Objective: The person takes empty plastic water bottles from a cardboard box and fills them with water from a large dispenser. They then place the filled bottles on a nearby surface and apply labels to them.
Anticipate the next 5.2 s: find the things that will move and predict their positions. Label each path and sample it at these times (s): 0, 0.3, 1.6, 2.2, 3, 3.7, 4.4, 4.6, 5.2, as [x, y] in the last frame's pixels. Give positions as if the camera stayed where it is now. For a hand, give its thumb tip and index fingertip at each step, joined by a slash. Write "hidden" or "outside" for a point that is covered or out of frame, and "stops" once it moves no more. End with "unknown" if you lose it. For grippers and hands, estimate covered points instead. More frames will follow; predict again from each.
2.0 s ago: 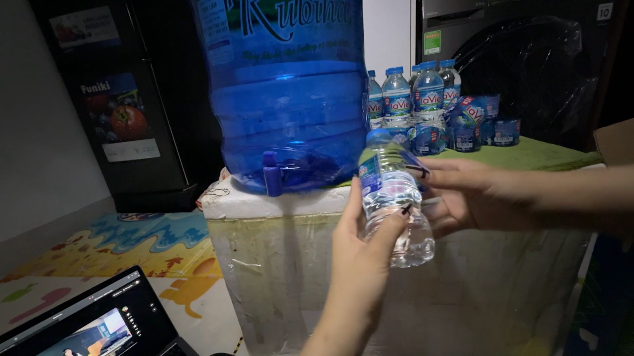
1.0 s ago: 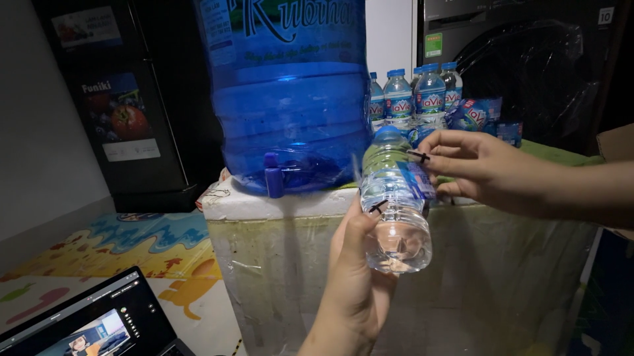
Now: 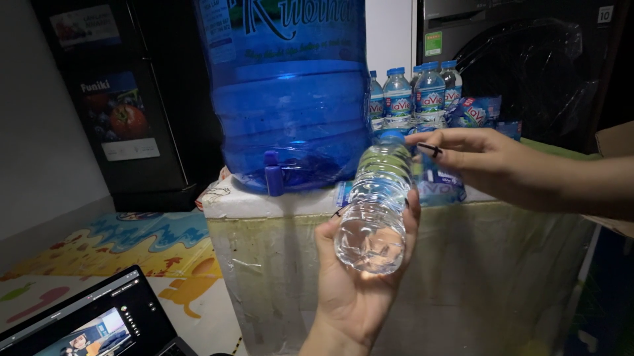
clear water bottle with blue cap: [378, 204] [373, 204] [399, 207] [406, 206] stops
blue LaVie label: [434, 184] [432, 183] [417, 174] [406, 178] [400, 177] stops
left hand: [342, 211]/[402, 190] [336, 215]/[400, 193] [390, 217]/[358, 186] [404, 215]/[375, 170] [422, 221]/[392, 165] [432, 218]/[367, 171] [426, 222]/[375, 165] [428, 224]/[392, 164] [428, 222]/[408, 171]
right hand: [436, 160]/[412, 154] [430, 154]/[438, 168] [439, 166]/[436, 162] [429, 172]/[426, 164] [421, 171]/[404, 153] [421, 169]/[402, 149] stops

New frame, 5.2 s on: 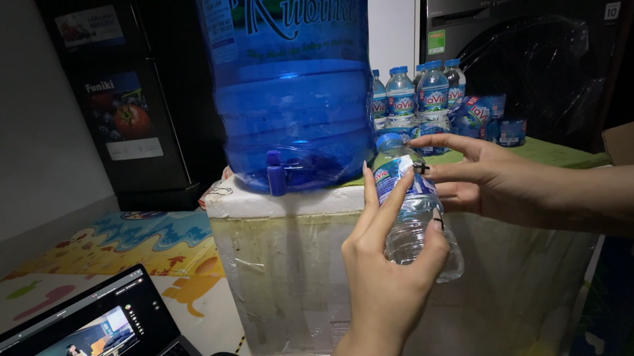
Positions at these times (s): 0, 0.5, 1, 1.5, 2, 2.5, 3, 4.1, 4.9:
clear water bottle with blue cap: [413, 209] [410, 205] [415, 206] [417, 204] [413, 213] [417, 220] [415, 210] [511, 94] [593, 82]
blue LaVie label: [403, 181] [401, 180] [409, 185] [412, 185] [407, 195] [414, 204] [414, 190] [513, 81] [596, 74]
left hand: [435, 225]/[413, 172] [429, 230]/[418, 179] [433, 234]/[433, 196] [440, 231]/[415, 177] [422, 196]/[420, 178] [434, 205]/[426, 183] [389, 241]/[454, 230] [563, 151]/[480, 121] [544, 111]/[520, 75]
right hand: [422, 171]/[403, 148] [429, 156]/[403, 148] [423, 172]/[411, 151] [427, 171]/[414, 149] [426, 176]/[413, 155] [423, 180]/[409, 163] [429, 166]/[422, 152] [535, 14]/[531, 31] outside/[618, 14]

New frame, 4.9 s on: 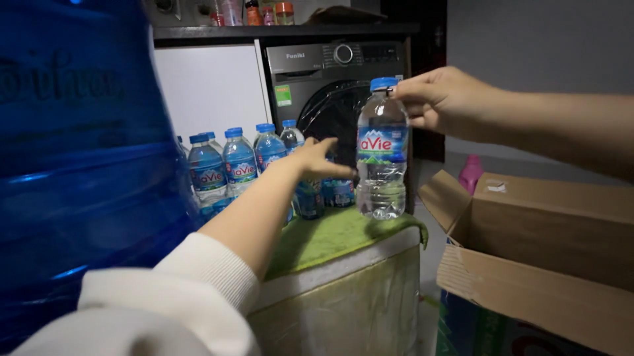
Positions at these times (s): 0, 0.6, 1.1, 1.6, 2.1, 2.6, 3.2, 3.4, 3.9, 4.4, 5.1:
clear water bottle with blue cap: [382, 150] [384, 142] [334, 125] [307, 144] [300, 152] [305, 150] stops
blue LaVie label: [382, 143] [384, 137] [334, 122] [308, 144] [301, 154] [306, 153] stops
bunch of loose blue LaVie labels: [325, 193] [322, 196] [310, 208] [307, 208] [314, 205] [320, 206] stops
open cardboard box: [540, 257] [540, 257] [540, 257] [540, 257] [540, 257] [540, 257] [540, 257] [609, 300] [627, 314] outside [621, 326]
clear unlabeled plastic bottle: hidden hidden hidden hidden hidden hidden hidden hidden hidden outside [622, 225]
blue bottle cap: hidden hidden hidden hidden hidden hidden hidden hidden hidden [599, 343] [532, 246]
left hand: [355, 175]/[335, 137] [331, 203]/[334, 189] [302, 210]/[330, 195] [317, 214]/[322, 183] [323, 215]/[327, 181] [314, 177]/[309, 176] [449, 177]/[452, 169] [500, 229]/[474, 210] [479, 213]/[475, 196] [504, 213]/[504, 202] [463, 217]/[458, 207]
right hand: [390, 94]/[382, 99] [389, 95]/[376, 94] [336, 91]/[329, 88] [307, 120]/[305, 112] [299, 129]/[290, 126] [318, 129]/[316, 117] [485, 164]/[483, 173] [574, 212]/[568, 221] outside outside outside

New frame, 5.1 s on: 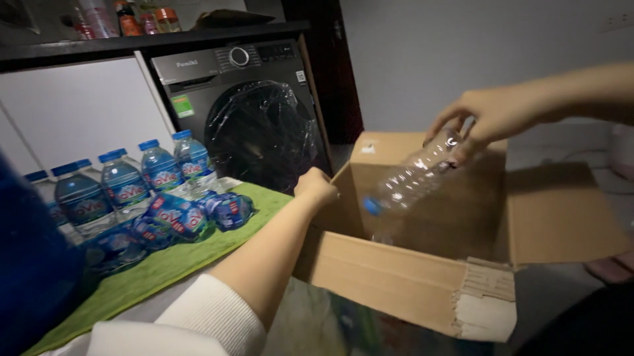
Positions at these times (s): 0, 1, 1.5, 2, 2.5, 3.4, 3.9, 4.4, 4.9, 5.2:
open cardboard box: [421, 247] outside outside outside outside outside outside outside outside hidden
clear unlabeled plastic bottle: [416, 176] [257, 201] [126, 315] [96, 340] [96, 354] outside outside [194, 340] outside outside
blue bottle cap: [371, 206] [211, 158] [101, 233] [58, 246] [60, 258] [55, 273] [76, 266] [122, 266] [154, 266] [154, 266]
left hand: [334, 195]/[333, 187] [210, 134]/[226, 140] [72, 230]/[110, 224] [28, 260]/[62, 248] [36, 271]/[61, 260] [14, 297]/[75, 260] [76, 263]/[80, 264] [155, 271]/[156, 266] [138, 269]/[137, 249] outside
right hand: [456, 165]/[429, 144] [270, 203]/[263, 222] [103, 298]/[109, 294] [53, 339]/[45, 324] [56, 355]/[37, 344] [62, 355]/[45, 344] [99, 339]/[95, 311] [180, 322]/[163, 318] outside outside

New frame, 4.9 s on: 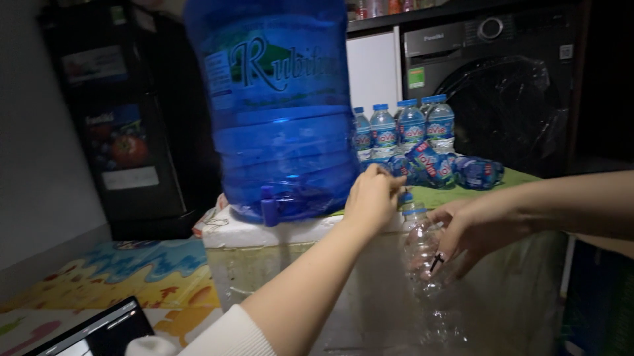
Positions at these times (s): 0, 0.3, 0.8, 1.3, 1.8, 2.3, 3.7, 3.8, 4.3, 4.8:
clear unlabeled plastic bottle: [432, 280] [377, 296] [288, 307] [273, 284] [281, 276] stops
left hand: [403, 192]/[401, 177] [344, 175]/[353, 165] [259, 189]/[263, 180] [273, 187]/[278, 186] [273, 184]/[275, 182] [276, 182]/[274, 183] [272, 184]/[267, 187] [275, 183]/[271, 184] [274, 183]/[271, 184] [268, 186]/[275, 186]
right hand: [438, 259]/[411, 250] [385, 283]/[363, 267] [278, 301]/[269, 274] [268, 273]/[264, 248] [272, 267]/[264, 246] [275, 266]/[268, 244] [275, 268]/[267, 245] [276, 267]/[266, 245] [277, 267]/[269, 245] [281, 265]/[265, 248]

